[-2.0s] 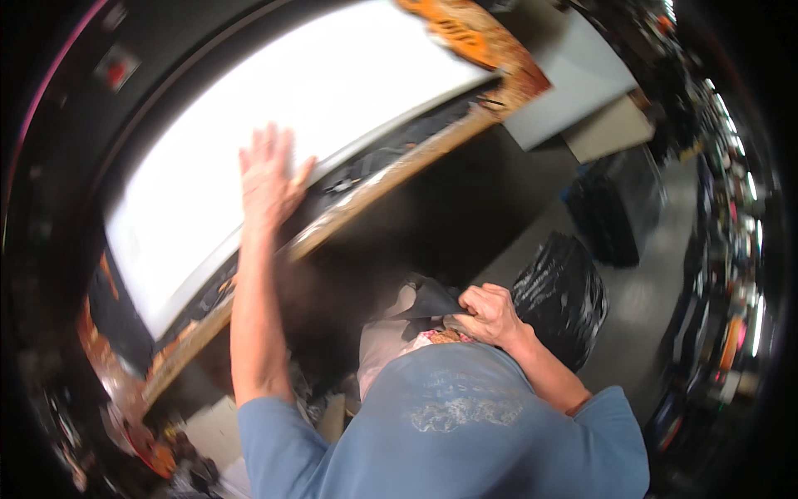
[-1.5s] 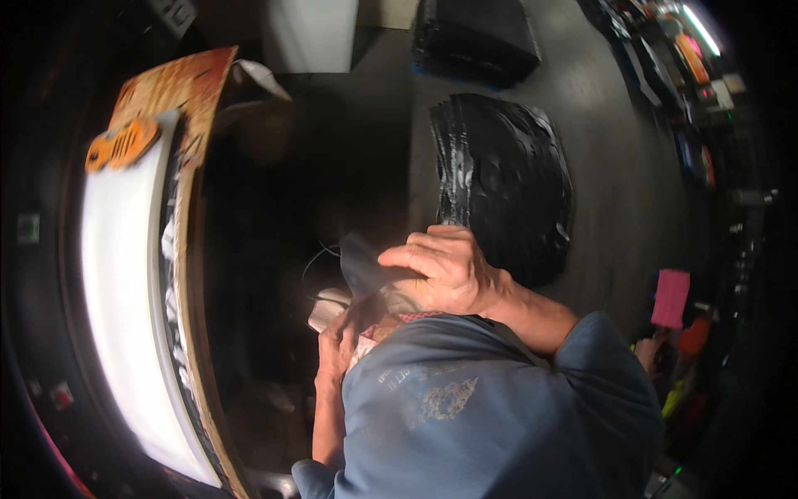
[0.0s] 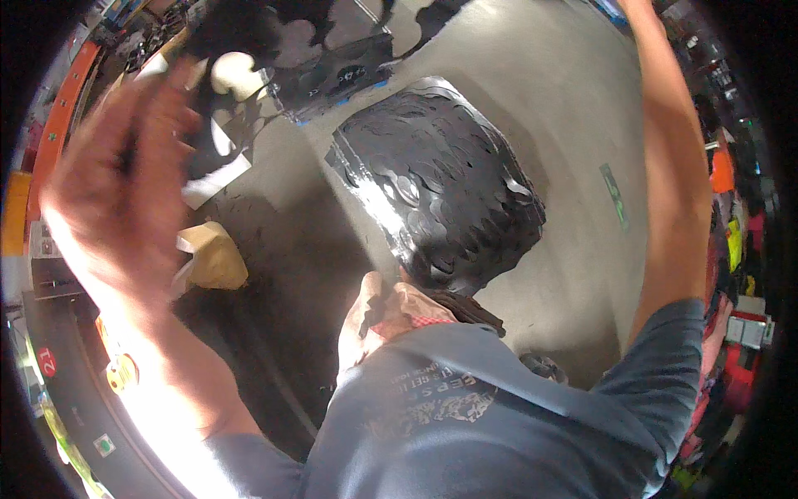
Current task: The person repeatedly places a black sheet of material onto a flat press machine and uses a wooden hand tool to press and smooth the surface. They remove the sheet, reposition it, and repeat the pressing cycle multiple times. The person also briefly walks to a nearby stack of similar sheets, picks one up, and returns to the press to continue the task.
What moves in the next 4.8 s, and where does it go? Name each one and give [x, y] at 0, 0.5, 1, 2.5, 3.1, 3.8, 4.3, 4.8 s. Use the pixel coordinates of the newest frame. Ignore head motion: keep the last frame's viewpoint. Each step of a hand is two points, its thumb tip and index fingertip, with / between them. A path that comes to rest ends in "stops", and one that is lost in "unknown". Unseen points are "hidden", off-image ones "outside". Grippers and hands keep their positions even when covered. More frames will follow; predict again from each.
black scrap sheet with cut-out holes: [293, 56] [456, 176] stops
left hand: [178, 106]/[183, 98] [474, 304]/[479, 290] [422, 253]/[426, 242] [309, 123]/[317, 119] [266, 70]/[277, 82] [278, 57]/[283, 69] [295, 50]/[297, 60] [268, 107]/[267, 108]
right hand: outside [551, 268]/[553, 268] [447, 268]/[447, 270] [334, 114]/[341, 125] [284, 77]/[293, 96] [293, 37]/[297, 53] [345, 35]/[352, 44] [329, 46]/[336, 54]

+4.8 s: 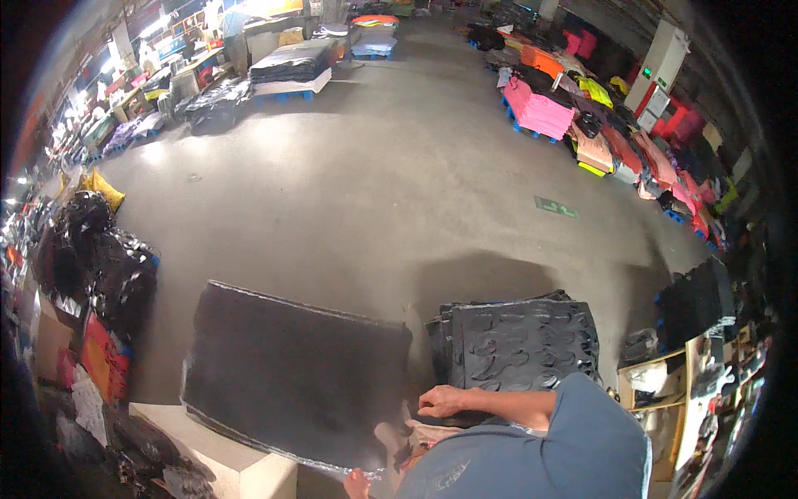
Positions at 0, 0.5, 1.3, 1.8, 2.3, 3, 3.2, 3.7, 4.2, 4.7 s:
large black rubber sheet: [297, 374] [297, 374] [297, 374] [274, 373] [298, 381] [351, 398] [356, 391] [382, 421] [433, 453] [552, 414]
left hand: [363, 471]/[358, 470] [308, 448]/[299, 449] [255, 403]/[231, 406] [263, 403]/[233, 406] [268, 408]/[247, 416] [367, 424]/[356, 421] [386, 425]/[376, 420] [382, 469]/[373, 460] [382, 482]/[371, 470] [553, 421]/[548, 401]
right hand: [419, 414]/[424, 408] [399, 409]/[402, 404] [226, 340]/[217, 325] [204, 344]/[195, 324] [244, 361]/[246, 353] [387, 424]/[384, 419] [398, 441]/[402, 435] outside/[444, 491] outside outside

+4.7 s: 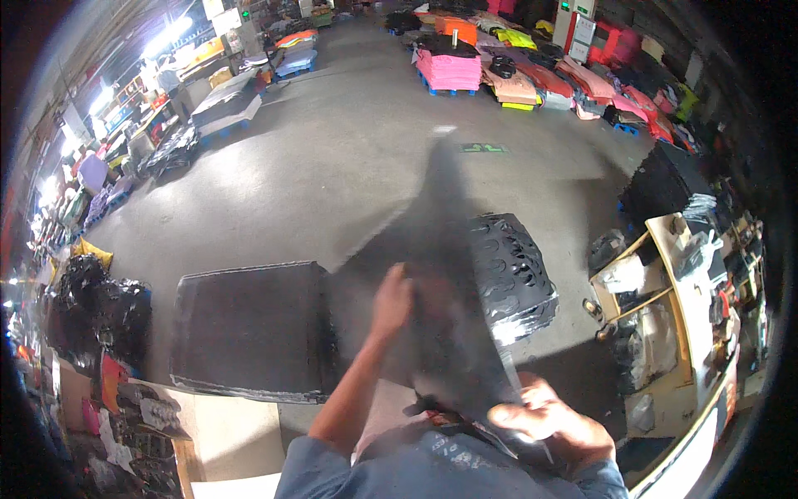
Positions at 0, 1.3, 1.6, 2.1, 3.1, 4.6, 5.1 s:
large black rubber sheet: [430, 293] [599, 468] [603, 472] [644, 473] [679, 476] [624, 498] [615, 492]
left hand: [405, 286]/[400, 270] [573, 417]/[572, 418] [601, 391]/[603, 391] [644, 359]/[646, 357] [682, 393]/[676, 393] [702, 464]/[700, 458] [665, 491]/[671, 497]
right hand: [494, 417]/[483, 418] [670, 489]/[673, 478] [676, 495]/[676, 490] unknown

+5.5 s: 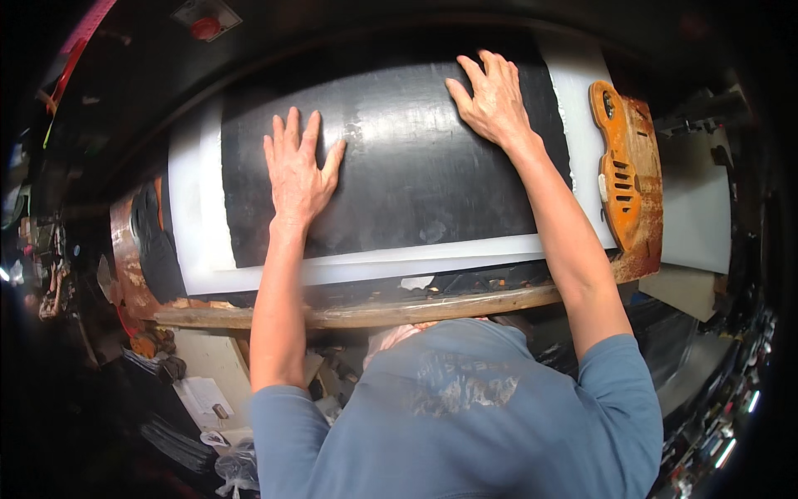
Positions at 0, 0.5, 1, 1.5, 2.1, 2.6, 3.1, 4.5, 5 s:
orange wooden cutting die: [616, 165] [616, 165] [611, 150] [530, 169] [458, 149] [464, 154] [464, 153] [255, 163] [257, 177]
left hand: [338, 146]/[313, 113] [320, 166]/[306, 132] [297, 190]/[285, 152] [309, 196]/[282, 159] [257, 230]/[226, 199] [257, 227]/[223, 204] [275, 260]/[236, 212] [251, 240]/[228, 207] [241, 250]/[223, 225]
right hand: [452, 82]/[463, 56] [568, 145]/[595, 106] [598, 198]/[619, 150] [536, 230]/[549, 161] [469, 230]/[471, 157] [474, 233]/[471, 162] [473, 237]/[472, 166] [253, 224]/[249, 171] [260, 222]/[261, 170]

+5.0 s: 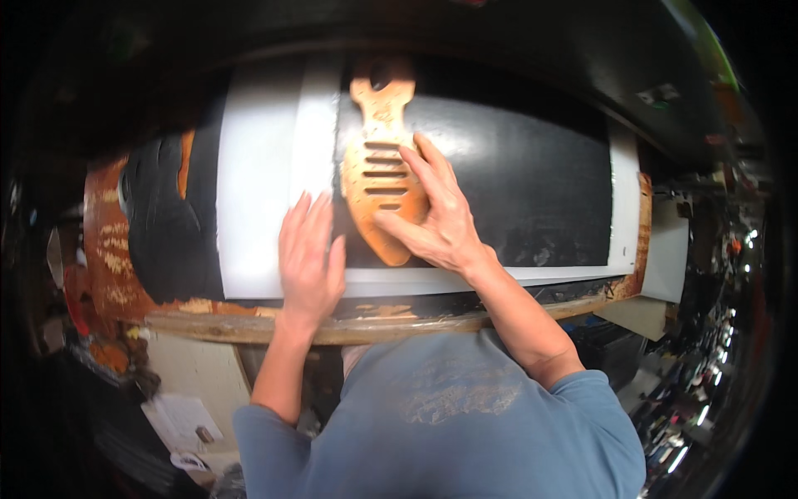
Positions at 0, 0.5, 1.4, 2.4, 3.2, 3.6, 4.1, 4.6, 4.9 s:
orange wooden cutting die: [380, 162] [357, 196] hidden [378, 165] [460, 159] [458, 166] [457, 159] [472, 166] [472, 162]
black slotted rubber cut-out: hidden hidden hidden hidden [433, 158] [392, 193] [235, 185] [156, 217] [156, 217]
sliding press table with white board: [399, 281] [472, 274] [445, 279] [432, 282] stops
left hand: [335, 246]/[330, 210] [390, 293]/[386, 300] [395, 283]/[382, 293] [335, 222]/[334, 185] [485, 262]/[450, 194] [368, 220]/[376, 213] [205, 255]/[202, 244] [361, 212]/[339, 171] [401, 217]/[384, 175]
right hand: [384, 216]/[407, 157] [646, 204]/[628, 206] [543, 259]/[544, 265] [359, 224]/[390, 148] [483, 219]/[460, 147] [480, 225]/[458, 149] [496, 217]/[462, 151] [499, 232]/[474, 154] [458, 226]/[471, 162]

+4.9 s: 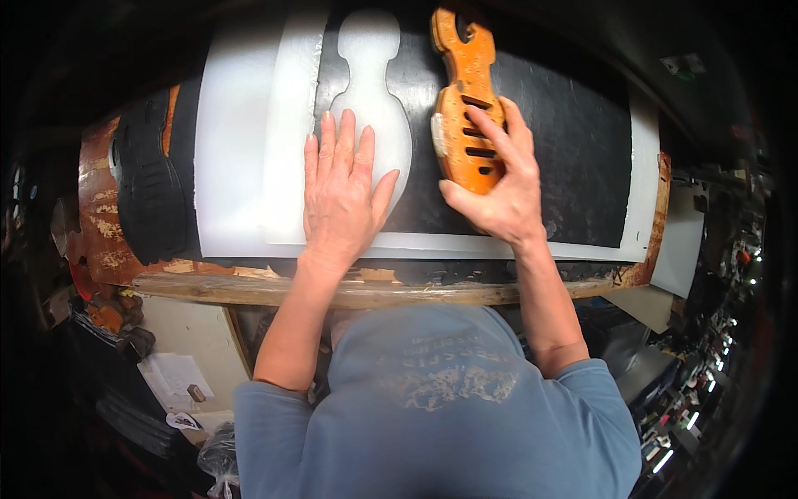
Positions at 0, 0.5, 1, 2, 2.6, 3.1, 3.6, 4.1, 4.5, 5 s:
orange wooden cutting die: [469, 115] [459, 131] [444, 171] [444, 171] [444, 171] [457, 103] [547, 127] [544, 129] [543, 132] [541, 124]
black slotted rubber cut-out: hidden hidden hidden hidden hidden hidden [534, 133] [528, 138] [374, 103] [175, 147]
sliding press table with white board: [411, 247] [411, 247] [470, 249] [508, 258] [461, 258] [443, 241] stops
left hand: [388, 174]/[368, 127] [374, 213]/[376, 188] [380, 254]/[375, 261] [374, 231]/[356, 246] [395, 252]/[380, 264] [409, 119]/[413, 89] [427, 126]/[417, 92] [507, 205]/[509, 173] [321, 155]/[332, 148] [160, 212]/[152, 208]
right hand: [451, 187]/[468, 114] [451, 178]/[481, 121] [589, 177]/[592, 159] [544, 241]/[545, 243] [555, 226]/[554, 228] [435, 170]/[459, 100] [568, 171]/[539, 111] [559, 177]/[535, 114] [559, 184]/[534, 117] [570, 180]/[538, 119]

